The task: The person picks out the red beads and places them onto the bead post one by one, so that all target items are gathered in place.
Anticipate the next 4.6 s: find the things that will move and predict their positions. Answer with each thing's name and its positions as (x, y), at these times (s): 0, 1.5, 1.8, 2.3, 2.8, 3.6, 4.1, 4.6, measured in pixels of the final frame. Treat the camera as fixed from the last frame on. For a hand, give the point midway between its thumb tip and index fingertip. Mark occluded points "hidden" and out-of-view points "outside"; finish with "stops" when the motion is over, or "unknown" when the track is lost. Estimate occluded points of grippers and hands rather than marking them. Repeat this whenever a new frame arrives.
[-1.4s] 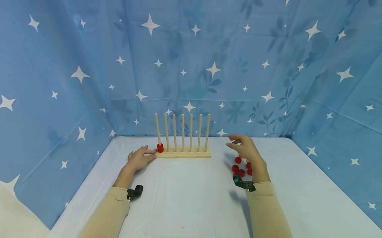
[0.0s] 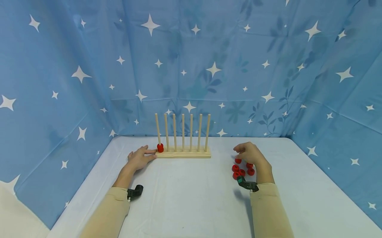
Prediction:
red bead: (238, 161) (237, 160) (237, 159) (235, 151) (231, 144) (220, 135) (214, 134) (209, 133)
right hand: (238, 154) (239, 162) (240, 161) (236, 152) (232, 144) (220, 135) (214, 133) (209, 133)

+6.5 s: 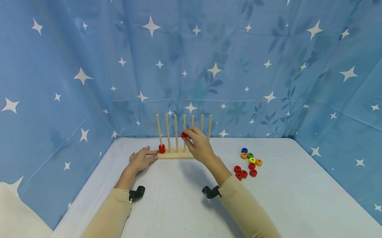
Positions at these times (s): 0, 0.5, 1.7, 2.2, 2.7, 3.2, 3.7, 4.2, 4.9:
red bead: (184, 136) (182, 126) (171, 117) (169, 114) (162, 113) (157, 113) stops
right hand: (185, 135) (182, 126) (171, 117) (169, 115) (161, 114) (156, 113) stops

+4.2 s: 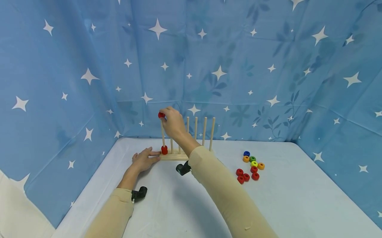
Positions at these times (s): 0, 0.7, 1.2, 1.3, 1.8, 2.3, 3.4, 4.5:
red bead: (161, 115) (161, 116) (161, 118) (161, 118) (161, 118) (162, 127) (164, 144) (164, 144)
right hand: (162, 115) (162, 117) (162, 118) (163, 118) (162, 118) (162, 117) (161, 116) (175, 127)

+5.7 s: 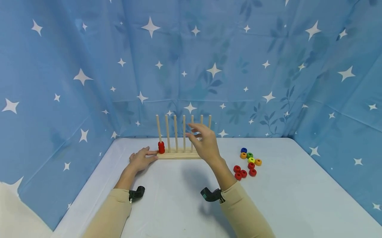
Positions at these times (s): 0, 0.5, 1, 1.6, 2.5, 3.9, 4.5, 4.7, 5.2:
right hand: (189, 130) (198, 128) (208, 128) (217, 130) (228, 136) (235, 156) (237, 163) (237, 165) (239, 167)

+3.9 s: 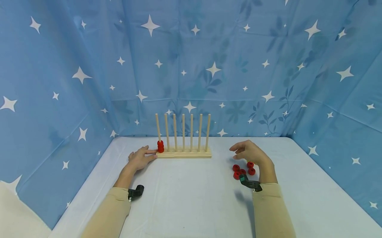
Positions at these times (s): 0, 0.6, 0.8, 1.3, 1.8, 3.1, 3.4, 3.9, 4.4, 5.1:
red bead: (236, 168) (236, 168) (236, 168) (235, 167) (235, 166) (231, 152) (226, 146) (219, 140) (212, 134) (205, 132)
right hand: (235, 155) (236, 162) (237, 164) (238, 166) (237, 168) (232, 152) (226, 147) (220, 140) (212, 135) (205, 133)

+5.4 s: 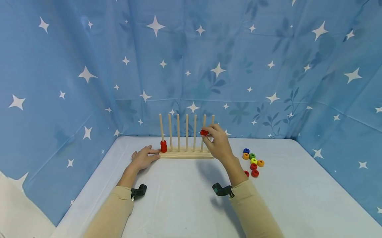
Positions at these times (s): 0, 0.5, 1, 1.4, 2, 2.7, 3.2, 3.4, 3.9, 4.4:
red bead: (204, 132) (194, 132) (185, 124) (180, 118) (173, 116) (169, 115) (165, 113) (164, 113) (161, 114) (160, 114)
right hand: (204, 133) (194, 132) (186, 123) (180, 117) (174, 115) (169, 115) (165, 113) (164, 113) (161, 114) (160, 114)

